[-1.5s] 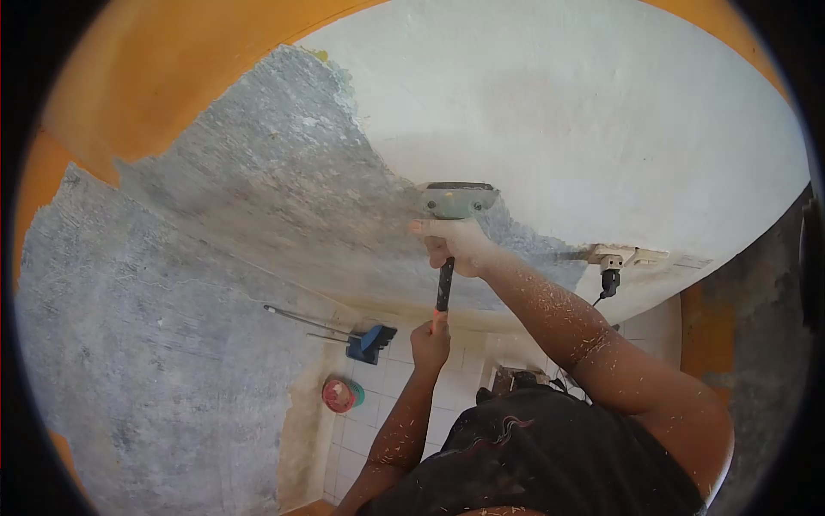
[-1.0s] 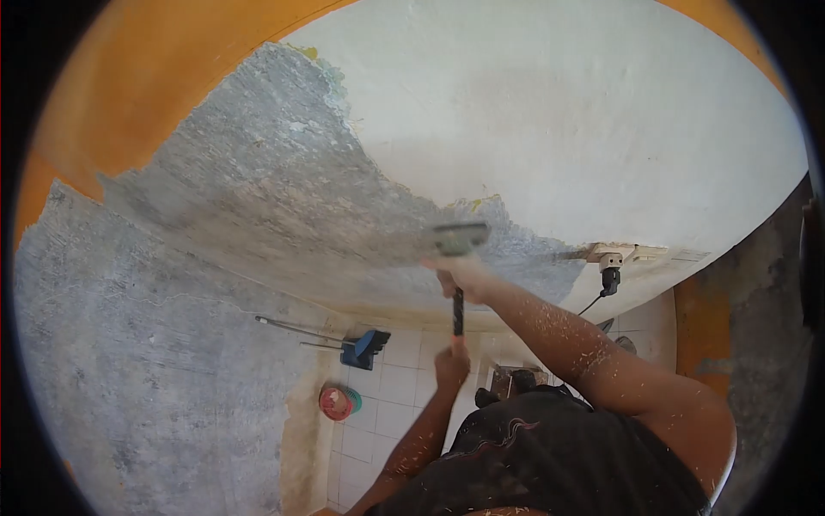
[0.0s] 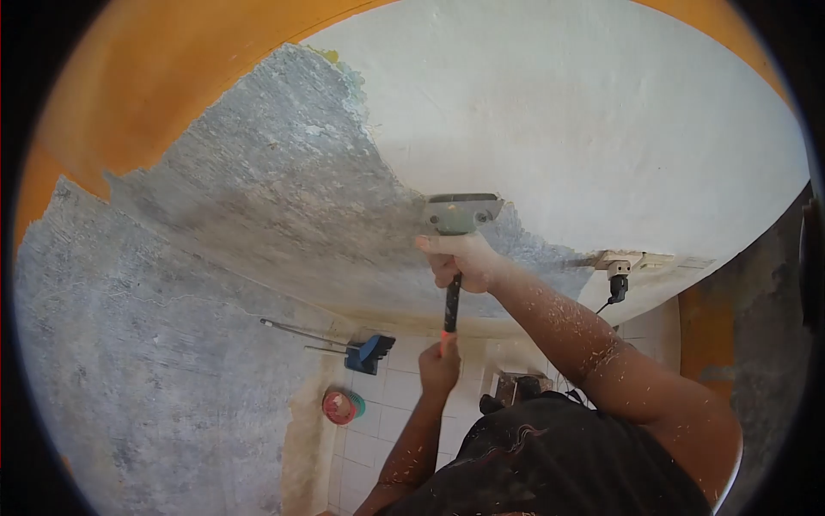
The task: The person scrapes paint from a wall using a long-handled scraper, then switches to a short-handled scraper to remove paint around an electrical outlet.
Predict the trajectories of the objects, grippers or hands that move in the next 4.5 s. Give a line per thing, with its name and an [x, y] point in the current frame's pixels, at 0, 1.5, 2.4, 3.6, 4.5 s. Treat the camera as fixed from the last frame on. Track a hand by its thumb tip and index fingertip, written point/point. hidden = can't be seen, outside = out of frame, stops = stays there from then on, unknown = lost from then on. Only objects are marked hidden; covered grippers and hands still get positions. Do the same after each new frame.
paint scraper with black and orange handle: [455, 277] [458, 289] [451, 269] [468, 290] [463, 296]
left hand: [454, 336]/[456, 360] [457, 346]/[462, 371] [453, 328]/[459, 352] [466, 345]/[484, 349] [465, 356]/[475, 367]
right hand: [421, 242]/[450, 246] [424, 250]/[447, 256] [409, 229]/[434, 234] [443, 232]/[454, 256] unknown

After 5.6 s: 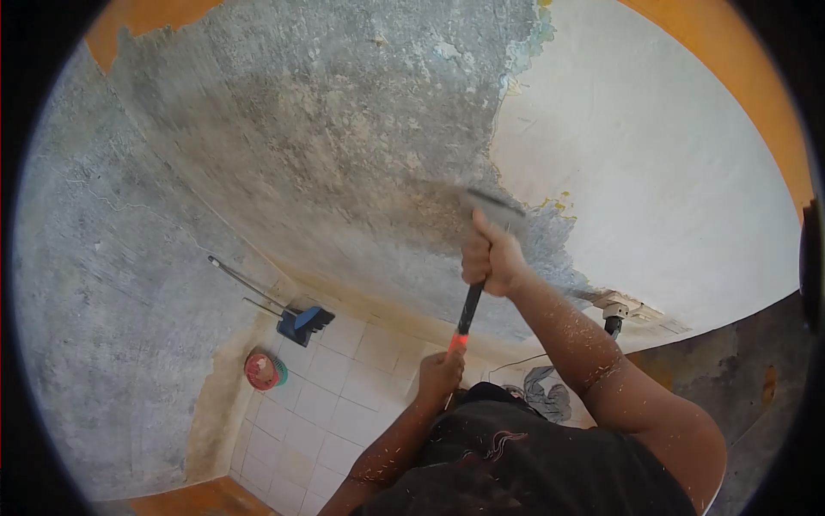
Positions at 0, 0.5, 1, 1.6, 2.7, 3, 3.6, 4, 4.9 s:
paint scraper with black and orange handle: [477, 281] [478, 277] [487, 281] [482, 283] [455, 273] [426, 273] [463, 273] [478, 291] [490, 283]
left hand: [458, 347]/[457, 367] [456, 343]/[456, 366] [473, 349]/[469, 373] [464, 343]/[459, 367] [433, 340]/[420, 341] [411, 349]/[391, 349] [424, 347]/[406, 339] [430, 351]/[436, 342] [450, 345]/[454, 351]
right hand: [479, 208]/[494, 247] [484, 200]/[498, 244] [490, 201]/[505, 244] [494, 208]/[501, 250] [489, 258]/[468, 282] [486, 343]/[465, 304] [475, 256]/[477, 252] [486, 277]/[490, 273] [506, 268]/[507, 262]

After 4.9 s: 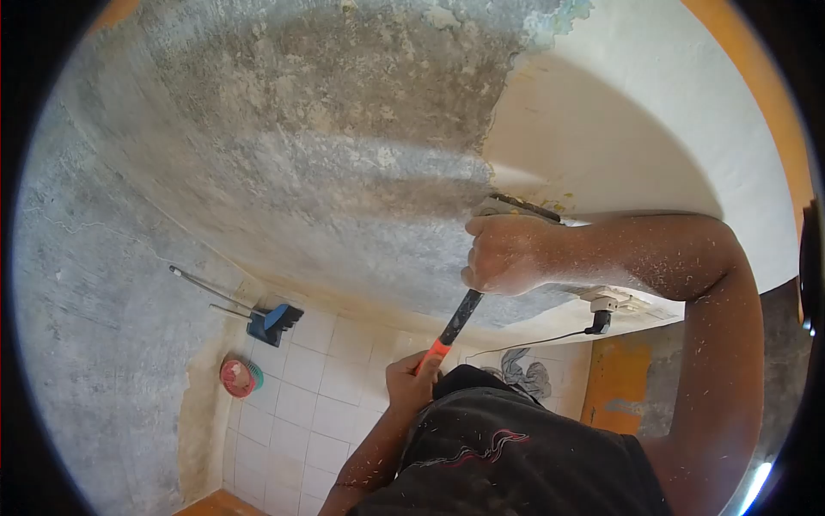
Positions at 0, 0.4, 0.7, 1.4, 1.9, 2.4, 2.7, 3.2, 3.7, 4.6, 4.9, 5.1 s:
paint scraper with black and orange handle: [477, 290] [475, 285] [468, 289] [467, 297] [483, 274] [466, 292] [461, 288] [462, 287] [471, 286] [474, 285] [476, 292] [474, 280]
left hand: [436, 356]/[440, 362] [432, 349]/[429, 347] [430, 357]/[426, 355] [438, 369]/[441, 371] [441, 353]/[446, 358] [437, 370]/[442, 377] [427, 368]/[429, 370] [433, 362]/[436, 368] [437, 369]/[440, 376] [442, 364]/[442, 369] [452, 369]/[454, 371] [436, 363]/[437, 366]
right hand: [497, 277]/[499, 270] [490, 270]/[497, 267] [485, 275]/[496, 271] [485, 284]/[489, 274] [510, 258]/[520, 252] [484, 280]/[490, 270] [479, 281]/[488, 268] [477, 283]/[486, 265] [488, 277]/[492, 260] [491, 276]/[496, 264] [497, 278]/[501, 265] [491, 279]/[499, 262]

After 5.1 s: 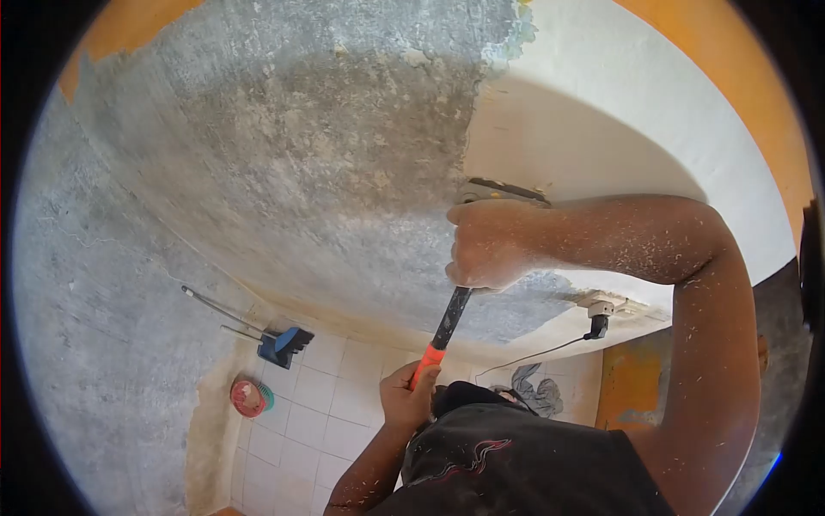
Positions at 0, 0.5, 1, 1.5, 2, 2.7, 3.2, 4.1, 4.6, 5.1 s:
paint scraper with black and orange handle: [465, 286] [465, 299] [464, 283] [465, 289] [463, 289] [460, 293] [467, 260] [464, 273] [472, 290] [471, 271]
left hand: [435, 366]/[437, 370] [446, 371]/[448, 377] [429, 366]/[429, 370] [440, 370]/[443, 380] [443, 368]/[447, 374] [439, 367]/[440, 373] [423, 350]/[425, 358] [442, 363]/[447, 371] [466, 372]/[471, 379] [456, 364]/[464, 376]
right hand: [479, 283]/[486, 268] [476, 288]/[485, 272] [478, 277]/[489, 264] [479, 286]/[491, 263] [477, 282]/[492, 264] [470, 287]/[485, 266] [480, 255]/[499, 235] [477, 263]/[495, 242] [491, 284]/[500, 264] [491, 277]/[500, 249]

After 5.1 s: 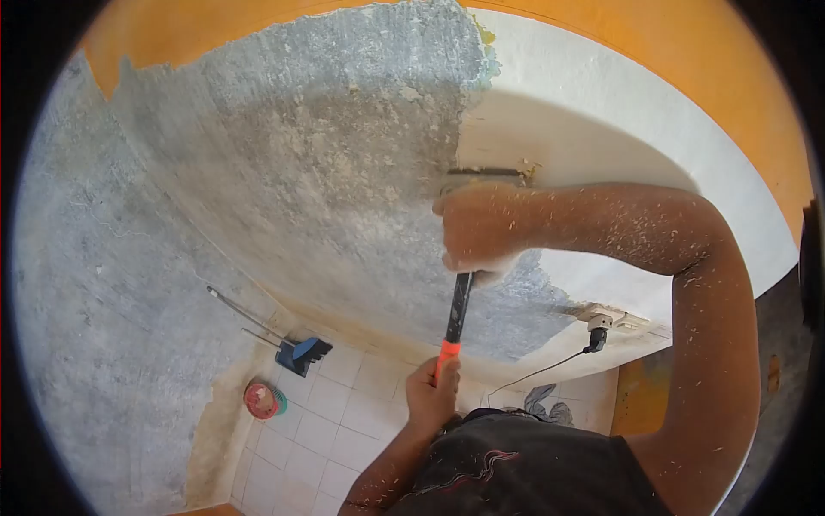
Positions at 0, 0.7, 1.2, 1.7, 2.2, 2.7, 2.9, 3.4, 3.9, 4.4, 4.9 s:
paint scraper with black and orange handle: [464, 275] [463, 266] [453, 245] [466, 256] [482, 279] [470, 256] [474, 252] [470, 249] [460, 210] [446, 206] [442, 229]
left hand: [450, 361]/[458, 373] [449, 357]/[457, 367] [428, 342]/[438, 354] [458, 349]/[468, 363] [481, 370]/[490, 380] [463, 354]/[472, 364] [471, 350]/[479, 360] [462, 344]/[471, 357] [446, 317]/[454, 333] [419, 313]/[426, 316] [413, 329]/[417, 330]
right hand: [478, 279]/[487, 254] [476, 265]/[491, 238] [470, 256]/[480, 220] [485, 254]/[493, 233] [491, 269]/[504, 247] [485, 254]/[498, 228] [484, 239]/[489, 223] [487, 233]/[490, 215] [481, 198]/[494, 168] [444, 206]/[465, 180] [439, 231]/[464, 206]

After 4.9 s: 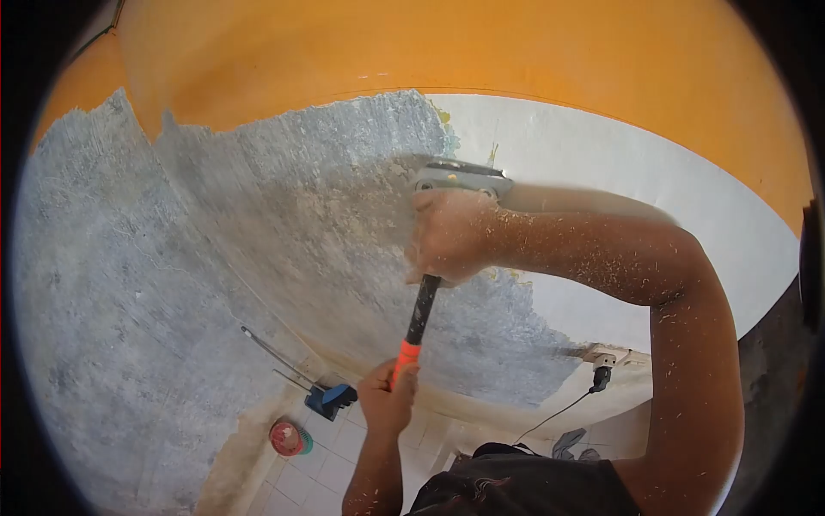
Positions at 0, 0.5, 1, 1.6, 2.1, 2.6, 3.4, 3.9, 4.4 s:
paint scraper with black and orange handle: [429, 280] [445, 296] [438, 282] [435, 276] [455, 341] [474, 348] [468, 323] [473, 338] [478, 345]
left hand: [408, 364]/[412, 366] [430, 373]/[439, 378] [421, 365]/[430, 370] [417, 357]/[428, 366] [418, 400]/[404, 393] [466, 411]/[463, 416] [471, 395]/[471, 402] [476, 406]/[474, 417] [480, 409]/[477, 417]
right hand: [423, 281]/[444, 260] [452, 290]/[467, 272] [457, 267]/[465, 256] [449, 268]/[454, 255] [470, 331]/[476, 325] [479, 337]/[481, 331] [479, 304]/[478, 306] [475, 332]/[476, 330] unknown

